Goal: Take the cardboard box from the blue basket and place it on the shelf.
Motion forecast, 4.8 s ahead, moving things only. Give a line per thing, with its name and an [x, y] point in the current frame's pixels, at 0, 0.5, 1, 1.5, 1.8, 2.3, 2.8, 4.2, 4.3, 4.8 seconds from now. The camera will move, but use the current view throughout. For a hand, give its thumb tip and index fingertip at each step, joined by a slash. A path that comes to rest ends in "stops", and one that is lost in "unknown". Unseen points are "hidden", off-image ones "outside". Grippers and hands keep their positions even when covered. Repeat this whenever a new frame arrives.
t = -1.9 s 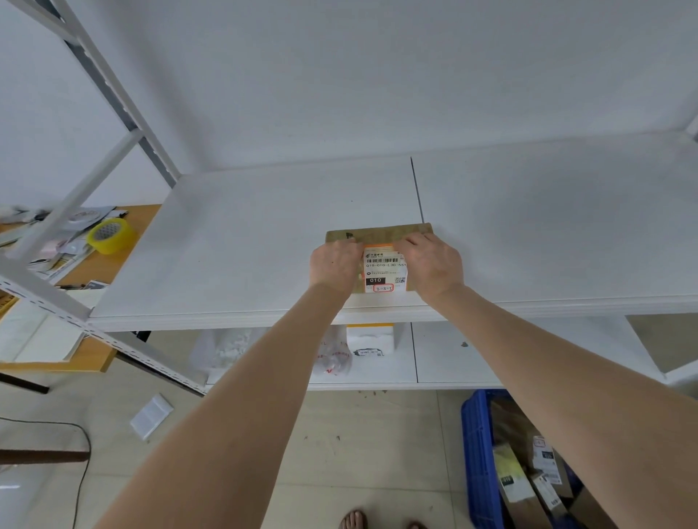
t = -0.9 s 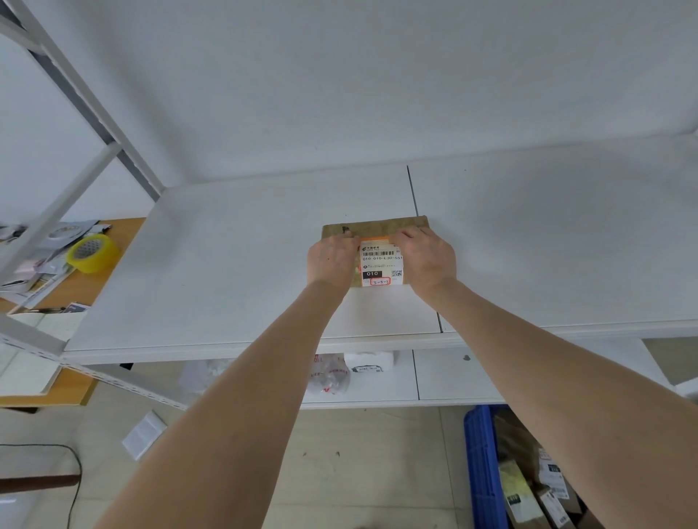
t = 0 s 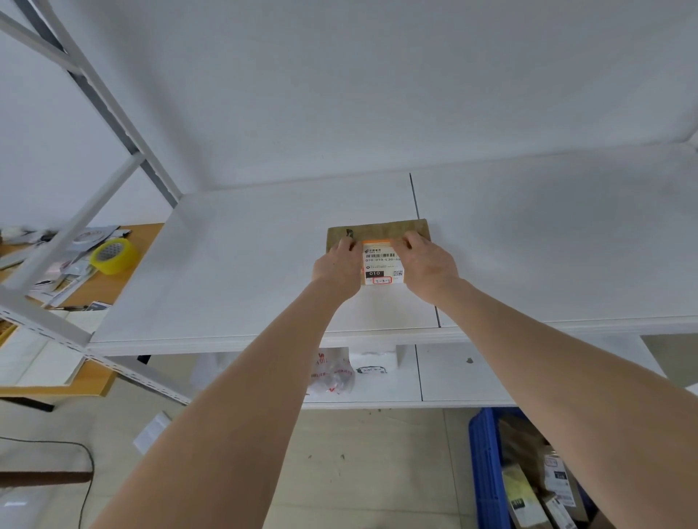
flat brown cardboard box: [520, 441] [520, 441] [520, 441] [520, 441] [520, 441] [520, 441] [520, 441] [619, 449] [643, 444] outside
left hand: [349, 268]/[357, 240] [352, 278]/[358, 245] [369, 318]/[380, 278] [569, 450]/[590, 398] outside outside [667, 483]/[641, 452] [622, 458]/[603, 459] [646, 457]/[627, 452] outside
right hand: [412, 271]/[397, 239] [428, 272]/[406, 240] [476, 320]/[459, 272] outside outside outside outside/[693, 438] [664, 495]/[651, 469] [695, 459]/[690, 448] outside

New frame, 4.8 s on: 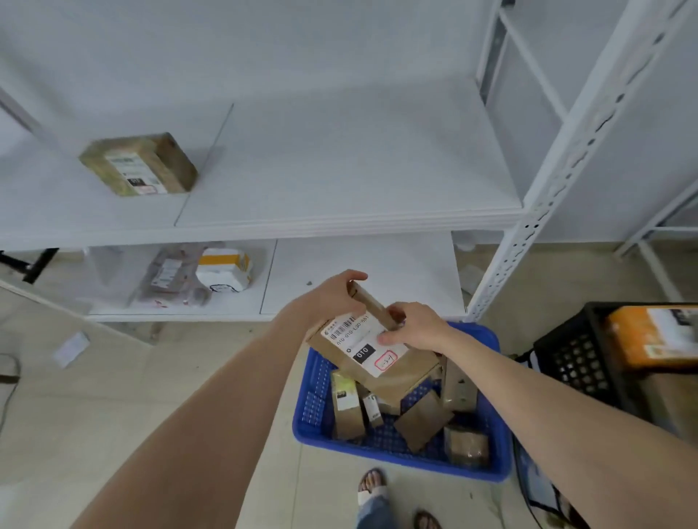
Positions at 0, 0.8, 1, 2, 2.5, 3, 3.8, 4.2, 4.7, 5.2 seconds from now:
flat brown cardboard box: [371, 347] [379, 268] [364, 267] [174, 267] [71, 237] outside outside outside outside outside
left hand: [361, 309]/[368, 275] [339, 283]/[341, 271] [320, 280]/[327, 267] [94, 296]/[124, 278] outside/[13, 239] outside outside outside outside outside
right hand: [375, 339]/[381, 311] [405, 263]/[404, 263] [389, 264]/[387, 262] [164, 265]/[185, 258] [57, 233]/[80, 216] outside outside outside outside outside

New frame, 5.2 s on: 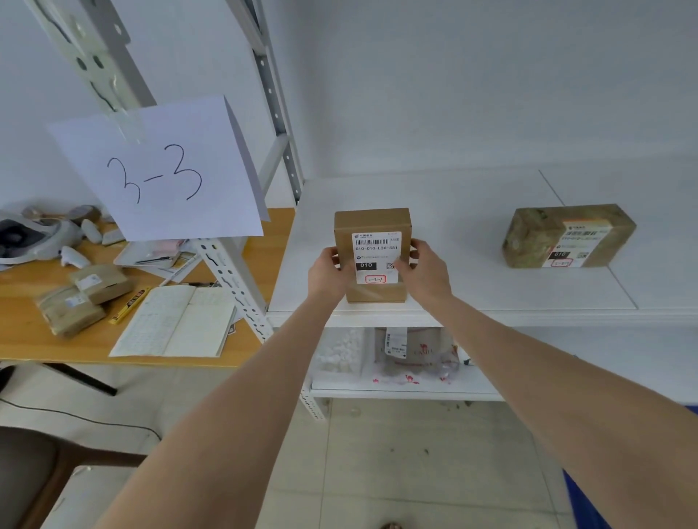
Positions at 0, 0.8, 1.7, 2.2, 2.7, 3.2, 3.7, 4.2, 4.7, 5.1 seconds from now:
flat brown cardboard box: [374, 255] [373, 254] [375, 256] [375, 255] [376, 255] [377, 255] [378, 253] [377, 253] [376, 244] [376, 234]
left hand: [349, 257]/[340, 249] [344, 232]/[334, 199] [354, 227]/[358, 214] [352, 232]/[357, 211] [355, 249]/[359, 220] [357, 246]/[362, 223] [357, 247]/[360, 222] [356, 248]/[361, 219] [353, 236]/[359, 209] [357, 228]/[361, 201]
right hand: [394, 259]/[406, 242] [406, 245]/[426, 210] [408, 233]/[394, 214] [410, 237]/[396, 214] [405, 243]/[395, 212] [401, 263]/[414, 212] [405, 254]/[401, 213] [401, 243]/[395, 206] [399, 232]/[393, 196] [398, 221]/[393, 188]

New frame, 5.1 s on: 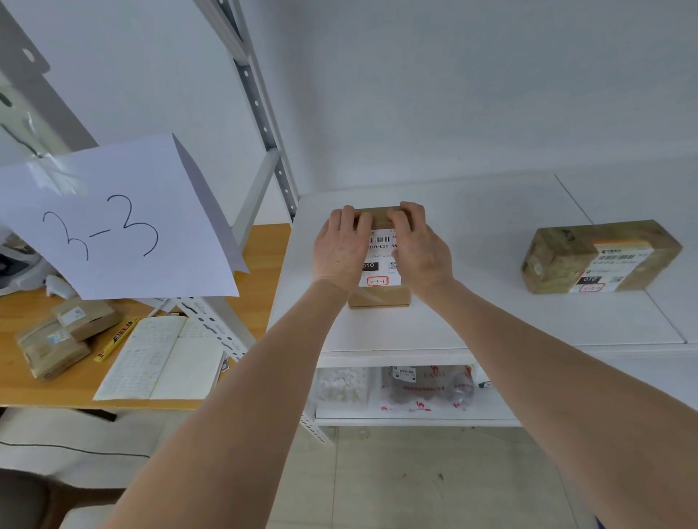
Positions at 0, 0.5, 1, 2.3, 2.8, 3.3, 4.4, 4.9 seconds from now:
left hand: [356, 260]/[359, 231] [355, 248]/[359, 222] [360, 236]/[366, 203] [428, 280]/[448, 251] [610, 349]/[635, 318] outside outside outside
right hand: [403, 252]/[395, 213] [406, 247]/[396, 207] [409, 246]/[399, 206] [487, 270]/[483, 232] [676, 387]/[677, 347] outside outside outside

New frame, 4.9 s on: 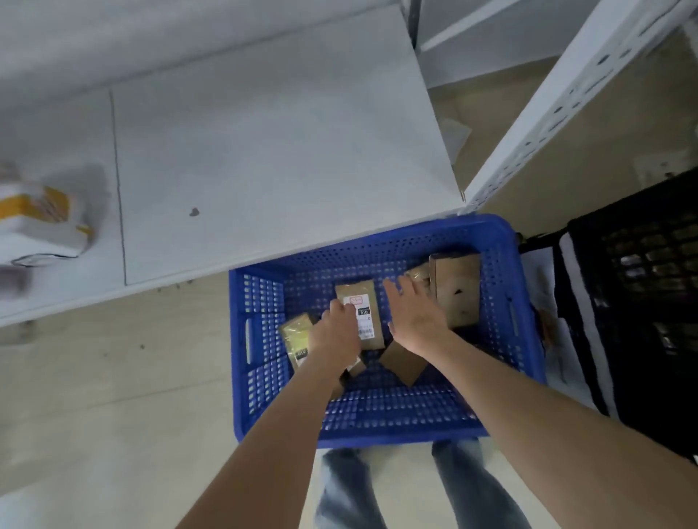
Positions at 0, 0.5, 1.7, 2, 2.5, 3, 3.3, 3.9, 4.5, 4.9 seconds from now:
brown cardboard box with tab slot: [361, 314] [363, 318] [310, 313] [250, 344] outside hidden hidden hidden hidden hidden
left hand: [349, 331]/[347, 312] [355, 316]/[337, 308] [252, 355]/[230, 346] [91, 363]/[51, 328] unknown
right hand: [397, 321]/[389, 274] [375, 329]/[378, 314] [374, 324]/[404, 317] [263, 362]/[306, 294] unknown

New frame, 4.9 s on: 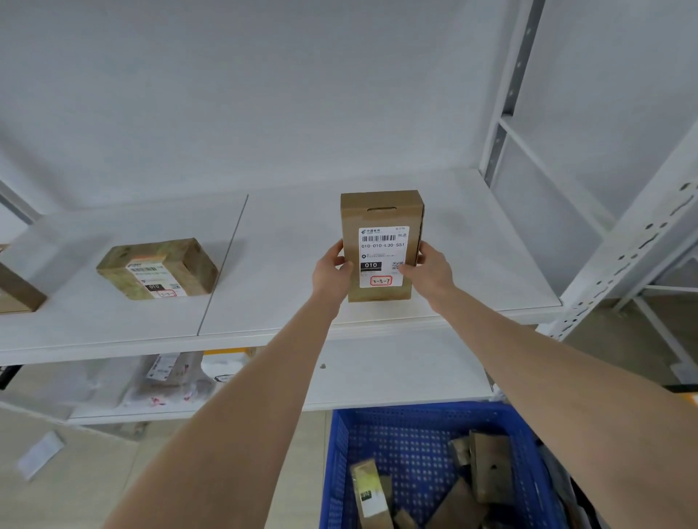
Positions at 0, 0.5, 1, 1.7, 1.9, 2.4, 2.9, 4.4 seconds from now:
brown cardboard box with tab slot: [382, 247] [373, 258] [373, 258] [375, 259] [374, 259] [374, 253] [375, 245] [374, 233]
left hand: [345, 266]/[345, 240] [353, 267]/[345, 258] [344, 249]/[316, 214] [341, 271]/[352, 243] [338, 261]/[351, 240] [337, 250]/[351, 231] [342, 241]/[352, 216] [337, 222]/[346, 191]
right hand: [403, 267]/[407, 245] [388, 273]/[399, 254] [393, 251]/[416, 213] [401, 262]/[391, 233] [404, 268]/[392, 235] [405, 254]/[391, 225] [401, 240]/[390, 213] [398, 230]/[389, 193]

